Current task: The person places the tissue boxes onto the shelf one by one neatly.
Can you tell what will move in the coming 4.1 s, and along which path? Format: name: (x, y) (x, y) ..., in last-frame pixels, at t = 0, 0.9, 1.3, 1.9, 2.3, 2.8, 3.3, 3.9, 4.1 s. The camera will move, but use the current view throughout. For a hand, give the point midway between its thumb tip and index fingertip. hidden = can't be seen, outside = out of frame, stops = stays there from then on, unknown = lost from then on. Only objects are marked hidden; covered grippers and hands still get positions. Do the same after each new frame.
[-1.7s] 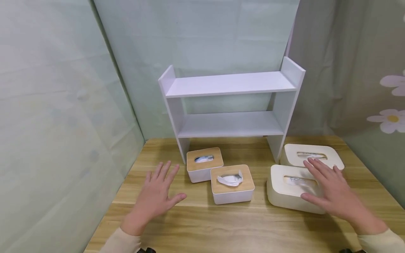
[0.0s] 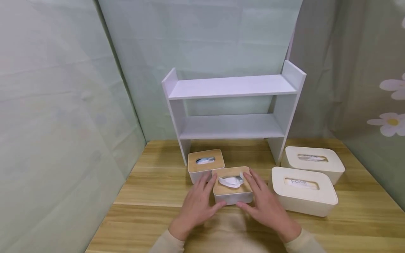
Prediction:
white tissue box with wooden lid and protruding tissue: (232, 186) (232, 185) (231, 187) (230, 188) (230, 185) (230, 180) (227, 168) (226, 146) (227, 137)
left hand: (214, 188) (214, 188) (212, 188) (212, 187) (212, 185) (211, 181) (208, 168) (206, 145) (208, 138)
right hand: (234, 189) (237, 187) (236, 188) (235, 189) (236, 188) (236, 184) (234, 171) (232, 147) (234, 140)

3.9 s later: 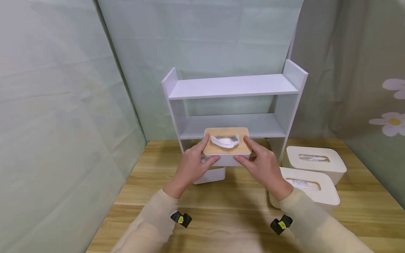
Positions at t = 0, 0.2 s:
white tissue box with wooden lid and protruding tissue: (227, 146) (228, 138)

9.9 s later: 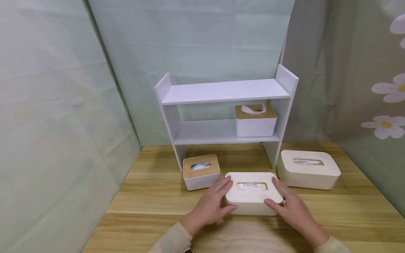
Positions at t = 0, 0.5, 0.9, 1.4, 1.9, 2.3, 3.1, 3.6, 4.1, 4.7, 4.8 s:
large cream tissue box: (252, 193) (242, 193) (238, 194) (238, 194) (238, 194) (238, 194) (239, 194) (240, 186) (239, 178) (230, 170) (227, 169)
left hand: (227, 195) (217, 195) (213, 196) (214, 196) (214, 197) (215, 197) (215, 196) (215, 190) (212, 183) (202, 177) (200, 175)
right hand: (263, 189) (252, 191) (248, 196) (247, 197) (247, 197) (247, 198) (248, 196) (250, 190) (250, 182) (241, 177) (239, 175)

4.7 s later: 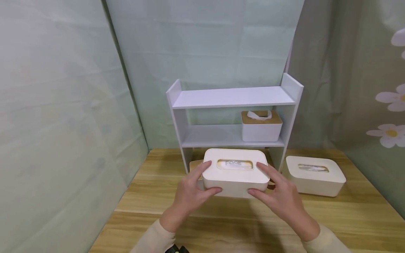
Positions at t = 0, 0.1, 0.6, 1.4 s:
large cream tissue box: (235, 172) (233, 171) (218, 154) (213, 137)
left hand: (209, 177) (207, 175) (194, 158) (191, 137)
right hand: (247, 179) (244, 176) (228, 157) (220, 136)

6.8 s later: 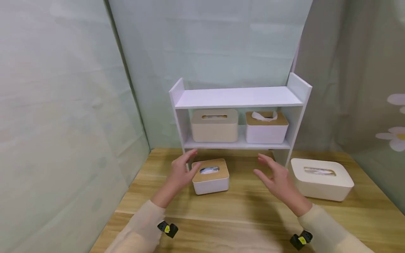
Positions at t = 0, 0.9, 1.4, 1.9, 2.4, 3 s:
small white tissue box with wooden lid: (210, 176) (210, 176) (210, 176) (211, 176) (216, 178) (235, 181)

